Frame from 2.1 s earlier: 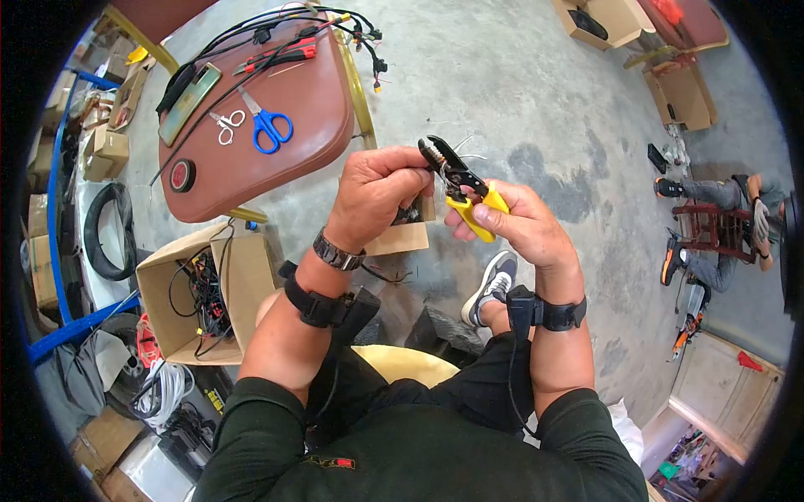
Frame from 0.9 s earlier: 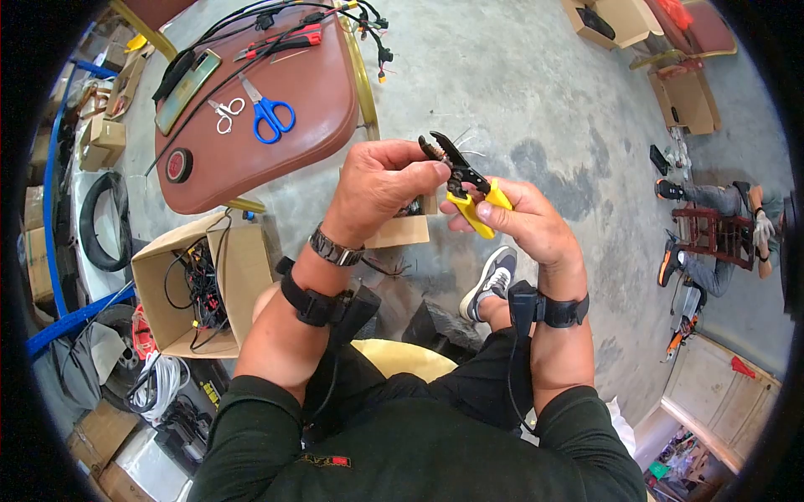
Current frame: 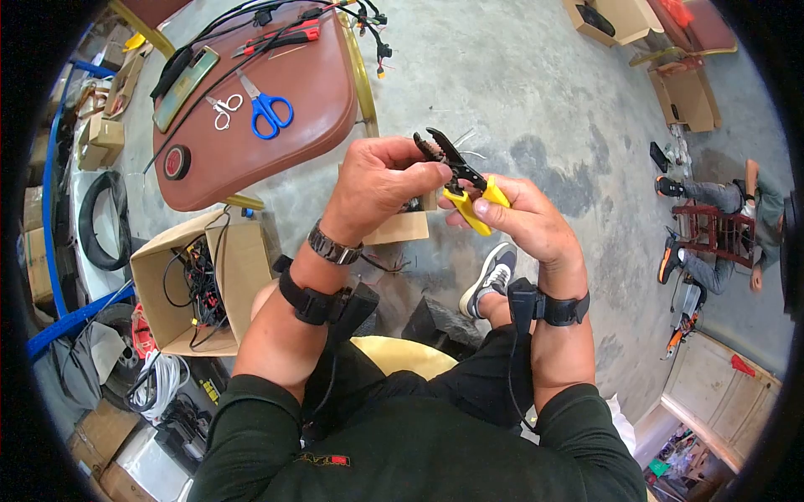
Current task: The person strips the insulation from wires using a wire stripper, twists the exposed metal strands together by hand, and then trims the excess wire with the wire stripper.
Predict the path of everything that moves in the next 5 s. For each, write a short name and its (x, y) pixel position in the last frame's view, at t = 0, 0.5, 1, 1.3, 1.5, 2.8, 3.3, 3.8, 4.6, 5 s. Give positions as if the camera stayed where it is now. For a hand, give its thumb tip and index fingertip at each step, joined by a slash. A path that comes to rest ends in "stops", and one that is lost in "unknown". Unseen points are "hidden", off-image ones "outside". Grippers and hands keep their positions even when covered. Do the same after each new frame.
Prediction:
yellow-handled wire stripper: (461, 173) (462, 172) (461, 166) (447, 161) (446, 157) (500, 106) (501, 97) (507, 92) (459, 138) (464, 139)
black cable with splayed wire ends: (368, 260) (368, 259) (367, 257) (353, 246) (351, 238) (356, 223) (355, 230) (369, 224) (357, 223) (360, 226)
left hand: (439, 172)/(441, 165) (440, 174)/(441, 167) (437, 166)/(440, 168) (420, 162)/(426, 157) (407, 152)/(410, 147) (403, 161)/(397, 158) (433, 152)/(442, 151) (438, 127)/(449, 122) (413, 108)/(430, 97) (428, 123)/(444, 115)
right hand: (472, 204)/(452, 195) (476, 202)/(457, 190) (473, 198)/(467, 205) (460, 194)/(448, 189) (458, 192)/(447, 179) (492, 138)/(481, 121) (483, 133)/(480, 109) (498, 119)/(487, 109) (469, 166)/(459, 157) (474, 166)/(462, 156)

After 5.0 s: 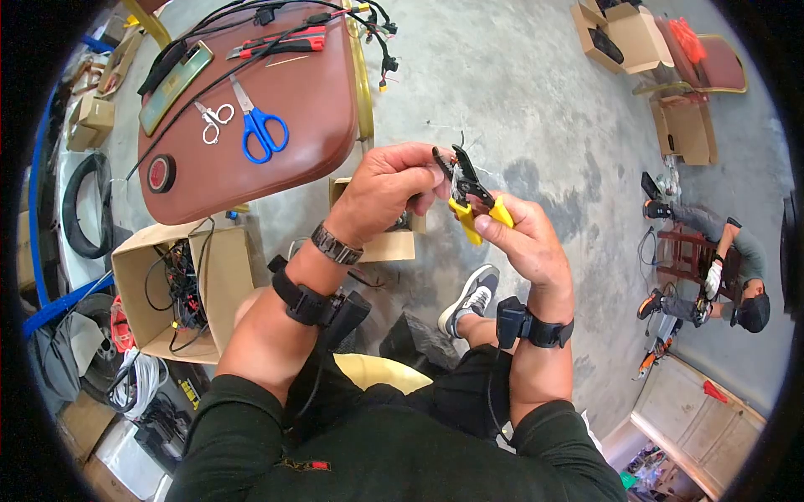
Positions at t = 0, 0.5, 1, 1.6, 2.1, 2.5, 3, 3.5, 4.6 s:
left hand: (436, 173)/(454, 164) (449, 186)/(458, 184) (457, 198)/(458, 182) (454, 200)/(461, 188) (458, 199)/(462, 186) (450, 189)/(455, 175) (453, 193)/(453, 183) (450, 195)/(452, 189) (443, 198)/(451, 188)
right hand: (477, 220)/(465, 205) (483, 223)/(470, 216) (476, 224)/(468, 219) (476, 222)/(465, 217) (472, 220)/(463, 216) (471, 219)/(460, 210) (471, 223)/(460, 214) (468, 221)/(457, 213) (465, 215)/(456, 219)

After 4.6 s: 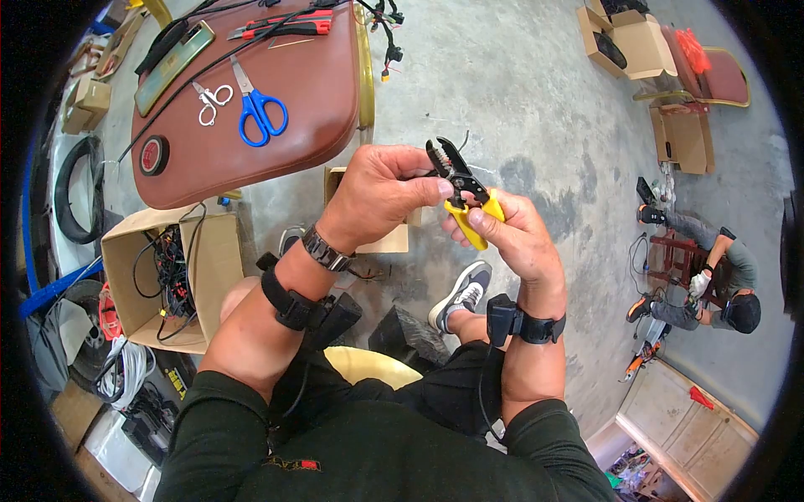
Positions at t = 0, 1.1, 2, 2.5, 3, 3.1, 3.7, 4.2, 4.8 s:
yellow-handled wire stripper: (462, 182) (457, 184) (448, 177) (441, 183) (471, 160) (470, 162) (477, 174) (505, 158) (441, 184)
black cable with splayed wire ends: (356, 274) (351, 270) (347, 267) (337, 267) (334, 264) (335, 266) (341, 275) (354, 285) (326, 261)
left hand: (447, 189)/(455, 180) (439, 187)/(441, 176) (432, 179)/(438, 168) (411, 178)/(419, 153) (402, 207)/(401, 181) (397, 208)/(395, 183) (407, 198)/(408, 186) (443, 214)/(445, 204) (391, 140)/(406, 132)
right hand: (468, 208)/(457, 212) (460, 216)/(450, 208) (453, 207)/(450, 195) (452, 210)/(445, 181) (468, 195)/(465, 173) (469, 198)/(464, 176) (465, 213)/(465, 188) (476, 200)/(484, 176) (447, 215)/(438, 210)

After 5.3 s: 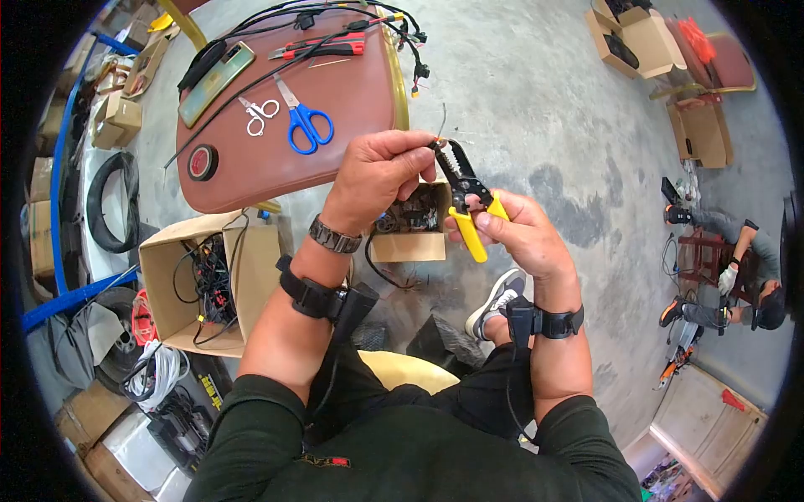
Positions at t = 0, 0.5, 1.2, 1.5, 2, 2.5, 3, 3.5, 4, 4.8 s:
yellow-handled wire stripper: (466, 187) (468, 190) (477, 198) (492, 211) (479, 190) (469, 190) (469, 193) (471, 192) stops
black cable with splayed wire ends: (368, 251) (365, 255) (367, 270) stops
left hand: (427, 153)/(438, 142) (432, 159)/(442, 148) (444, 157)/(448, 146) (445, 161)/(445, 155) (420, 137)/(445, 131) (436, 151)/(449, 133) (438, 154)/(452, 136) (436, 156)/(453, 141) (438, 154)/(448, 139) (431, 157)/(447, 148)
right hand: (479, 215)/(464, 207) (484, 216)/(469, 211) (493, 219)/(475, 222) (510, 238)/(479, 233) (487, 217)/(475, 215) (482, 220)/(467, 216) (485, 223)/(468, 222) (485, 220)/(469, 219) (487, 217)/(474, 219) (490, 222)/(476, 222)

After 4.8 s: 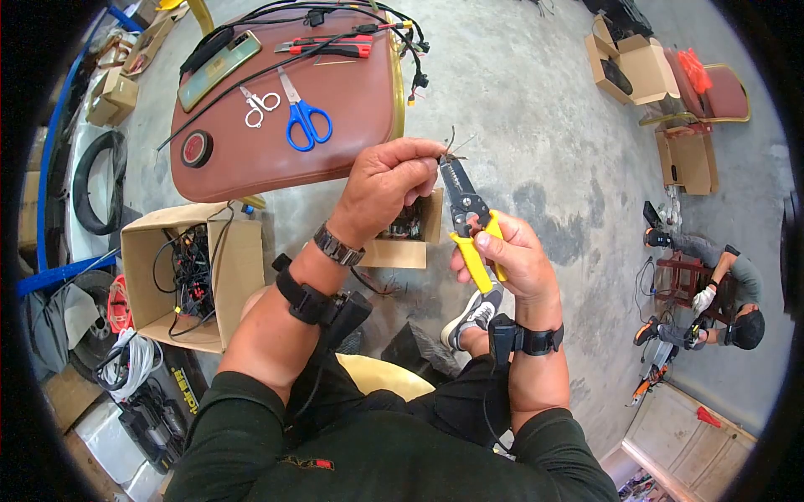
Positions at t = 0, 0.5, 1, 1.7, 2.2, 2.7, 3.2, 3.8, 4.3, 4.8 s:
yellow-handled wire stripper: (467, 206) (491, 209) (460, 207) (464, 203) (458, 210) (460, 206) (461, 203) (493, 211) (501, 167) (472, 251)
black cable with splayed wire ends: (358, 276) (356, 275) (359, 275) (358, 275) (358, 275) (358, 276) (358, 274) (372, 237) (420, 225) (339, 381)
left hand: (429, 165)/(445, 158) (429, 169)/(445, 161) (435, 168)/(444, 149) (438, 175)/(445, 157) (433, 174)/(442, 158) (434, 172)/(445, 159) (431, 173)/(440, 159) (429, 158)/(438, 147) (441, 171)/(446, 167) (394, 280)/(403, 281)
right hand: (481, 232)/(466, 232) (506, 238)/(484, 231) (472, 234)/(458, 228) (475, 230)/(462, 226) (471, 235)/(458, 239) (472, 234)/(457, 224) (472, 228)/(462, 225) (515, 233)/(493, 226) (522, 179)/(507, 177) (480, 278)/(463, 271)

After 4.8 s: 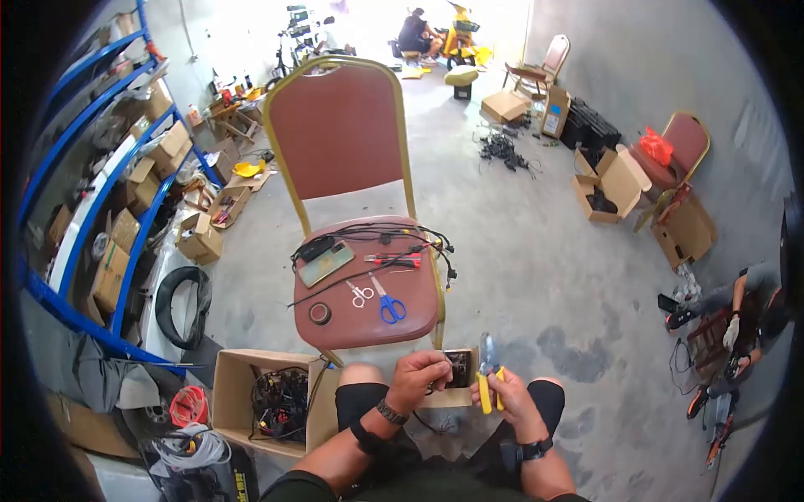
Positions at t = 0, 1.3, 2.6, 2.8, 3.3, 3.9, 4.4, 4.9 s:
yellow-handled wire stripper: (489, 366) (473, 429) (411, 294) stops
black cable with splayed wire ends: (418, 418) (429, 472) hidden hidden (385, 427) (467, 453) (432, 425) (433, 419)
long black cable with stripped tip: (358, 274) (358, 274) (358, 274) (345, 281) (471, 243) (542, 396) (456, 429) (456, 428)
left hand: (444, 365)/(448, 367) (424, 443)/(429, 437) (407, 399)/(413, 398) (411, 399)/(418, 397) (397, 387)/(398, 382) (431, 449)/(431, 438) (420, 425)/(417, 411) (426, 422)/(426, 414)
right hand: (491, 374)/(483, 375) (471, 455)/(468, 445) (385, 275)/(381, 267) (370, 270)/(368, 265) (497, 292)/(494, 282) (549, 424)/(547, 422) (465, 439)/(465, 438) (448, 436)/(445, 421)

